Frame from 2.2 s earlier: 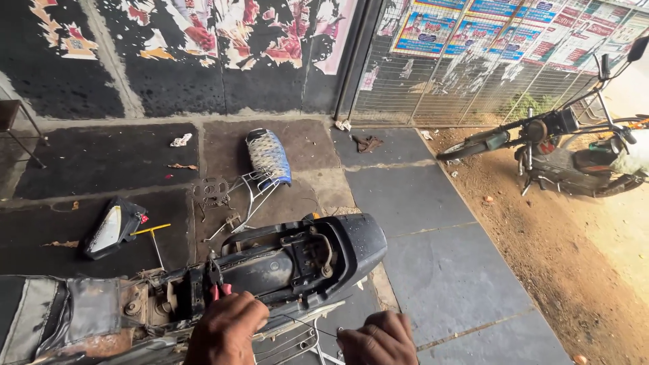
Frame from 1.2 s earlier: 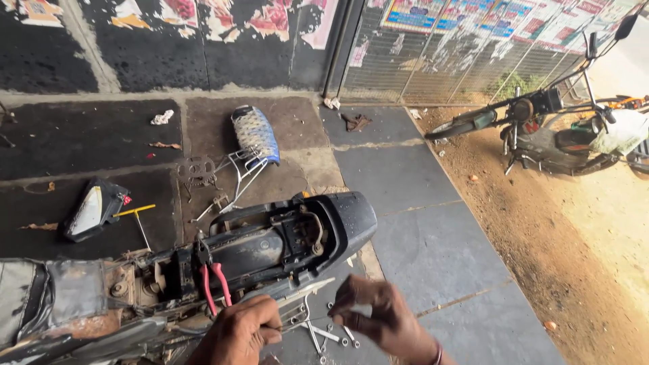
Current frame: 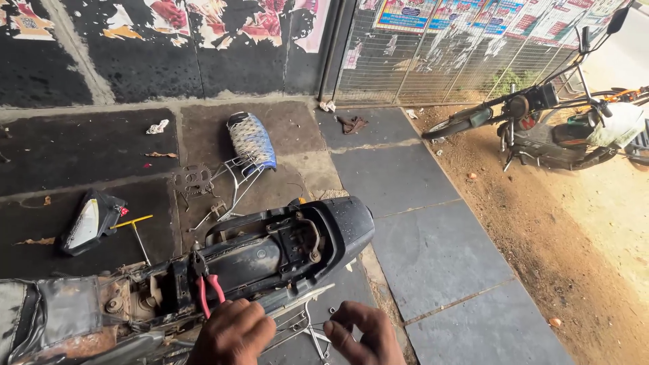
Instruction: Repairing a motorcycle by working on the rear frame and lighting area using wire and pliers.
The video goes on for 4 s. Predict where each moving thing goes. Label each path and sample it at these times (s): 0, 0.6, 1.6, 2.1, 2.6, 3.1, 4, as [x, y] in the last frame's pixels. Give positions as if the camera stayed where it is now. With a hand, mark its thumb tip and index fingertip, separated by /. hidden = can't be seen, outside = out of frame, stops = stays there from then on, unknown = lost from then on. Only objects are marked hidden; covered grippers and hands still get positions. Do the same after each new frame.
thin metal wire: [300, 326] [297, 329] [293, 346] [292, 357] outside [309, 349] [360, 335]
left hand: [272, 332]/[256, 335] [262, 331]/[256, 336] [260, 343]/[251, 351] [282, 357]/[274, 353] [229, 351]/[231, 348] [305, 342]/[302, 339] [354, 323]/[355, 321]
right hand: [325, 324]/[337, 333] [323, 337]/[324, 325] [318, 347]/[323, 340] [333, 358]/outside outside outside/[317, 354] [366, 347]/[365, 352]

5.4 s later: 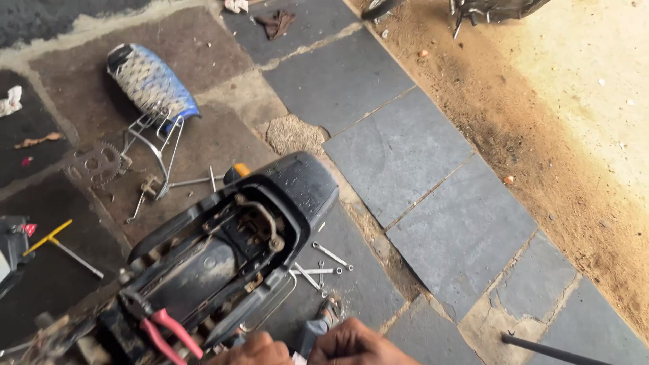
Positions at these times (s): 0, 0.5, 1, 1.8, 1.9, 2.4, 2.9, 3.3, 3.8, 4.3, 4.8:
thin metal wire: hidden hidden hidden [289, 276] [289, 276] [293, 268] [288, 263] [291, 277] [290, 277] [287, 275] [292, 273]

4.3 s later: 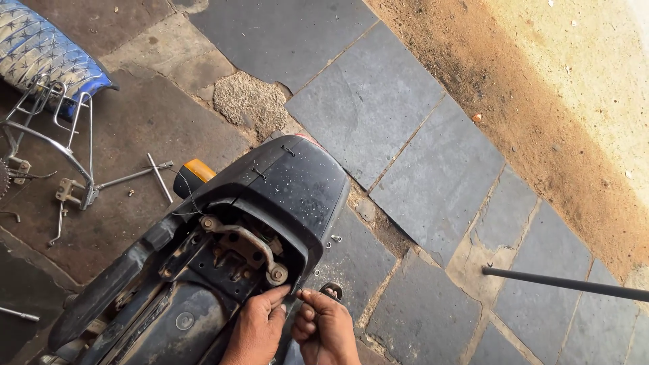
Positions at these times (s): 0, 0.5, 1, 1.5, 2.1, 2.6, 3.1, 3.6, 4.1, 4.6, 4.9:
thin metal wire: [295, 294] [302, 291] [299, 295] [303, 291] [296, 294] [300, 280] [311, 281] [314, 291] [312, 287] [316, 288] [310, 290]
left hand: [283, 306]/[286, 288] [284, 305]/[288, 286] [284, 305]/[287, 287] [292, 297]/[291, 287] [287, 303]/[289, 285] [285, 301]/[287, 285] [279, 292]/[283, 280] [286, 286]/[284, 283] [290, 291]/[286, 285] [290, 294]/[283, 291] [292, 299]/[285, 296]
right hand: [308, 292]/[302, 295] [307, 293]/[306, 292] [302, 300]/[308, 297] [303, 296]/[308, 290] [303, 296]/[306, 293] [306, 286]/[308, 287] [311, 288]/[310, 288] [317, 296]/[313, 290] [313, 292]/[316, 296] [320, 298]/[317, 298] [315, 293]/[313, 296]

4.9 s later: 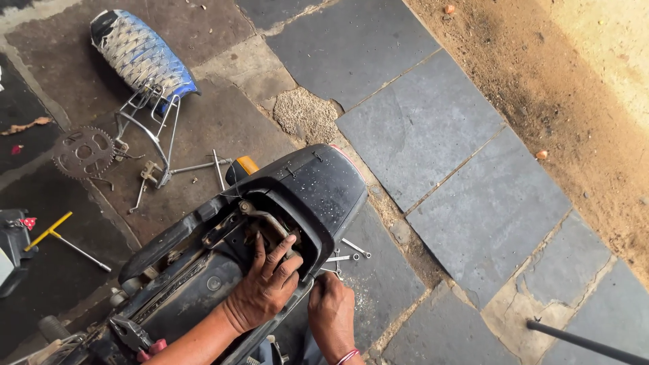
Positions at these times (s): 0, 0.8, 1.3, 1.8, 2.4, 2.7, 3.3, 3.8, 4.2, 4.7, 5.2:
thin metal wire: [315, 278] [301, 281] [289, 275] [300, 282] [298, 271] [296, 247] [287, 251] [288, 262] [289, 269] [300, 278] [283, 277]
left hand: [297, 279]/[291, 276] [285, 283]/[284, 285] [273, 284]/[272, 284] [282, 274]/[281, 279] [296, 249]/[297, 248] [292, 247]/[291, 242] [280, 253]/[283, 259] [278, 247]/[283, 253] [281, 251]/[286, 257] [281, 249]/[285, 258] [279, 241]/[282, 233]
right hand: [319, 281]/[318, 284] [315, 287]/[321, 291] [316, 287]/[319, 289] [313, 297]/[313, 295] [299, 285]/[304, 292] [304, 260]/[302, 250] [293, 258]/[289, 253] [289, 275]/[287, 256] [291, 282]/[303, 253] [303, 278]/[307, 271] [289, 278]/[297, 281]

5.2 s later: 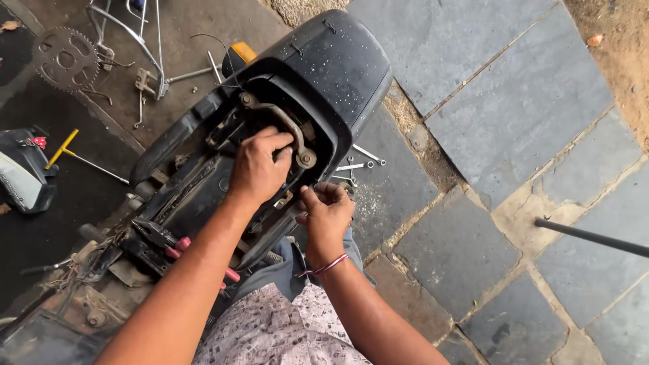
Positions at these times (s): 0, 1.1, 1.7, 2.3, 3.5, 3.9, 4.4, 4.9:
thin metal wire: [297, 185] [300, 183] [309, 178] [311, 180] [308, 175] [306, 176] [299, 185] [308, 182]
left hand: [288, 145]/[292, 138] [285, 140]/[287, 138] [287, 139]/[276, 130] [287, 140]/[277, 132] [272, 142]/[270, 141] [265, 160]/[269, 158] [270, 189]/[277, 186] [295, 166]/[278, 163]
right hand: [304, 186]/[312, 189] [310, 184]/[312, 182] [320, 181]/[317, 183] [321, 185]/[321, 196] [327, 178]/[324, 179] [327, 185]/[325, 183] [318, 189]/[320, 188] [314, 193]/[315, 186]

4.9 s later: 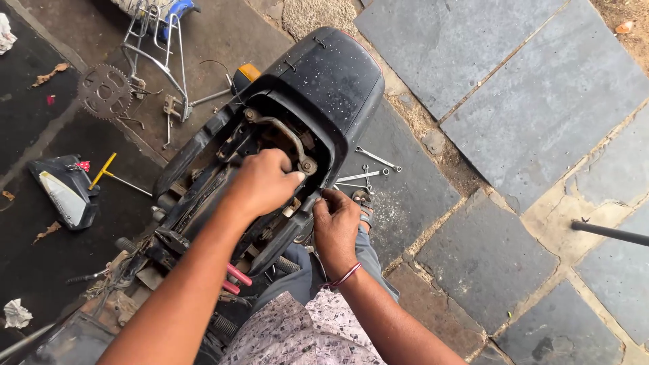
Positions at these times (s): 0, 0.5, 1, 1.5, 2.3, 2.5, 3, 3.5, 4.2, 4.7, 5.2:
thin metal wire: [313, 190] [309, 190] [313, 189] [315, 193] [317, 196] [308, 189] [310, 184] [313, 180] [316, 192] [318, 202] [316, 184]
left hand: [300, 174]/[285, 173] [286, 171]/[287, 173] [284, 174]/[285, 174] [305, 192]/[305, 195] [314, 199]/[311, 200] [311, 197]/[307, 199] [305, 194]/[307, 192] [295, 174]/[293, 178] [331, 192]/[323, 189] [323, 176]/[329, 161] [302, 183]/[316, 196]
right hand: [319, 200]/[322, 193] [322, 202]/[325, 195] [338, 196]/[335, 192] [325, 190]/[325, 188] [321, 191]/[323, 190] [317, 182]/[322, 186] [314, 184]/[318, 182] [324, 188]/[328, 188] [313, 194]/[319, 191] [322, 205]/[315, 204] [323, 191]/[318, 170]

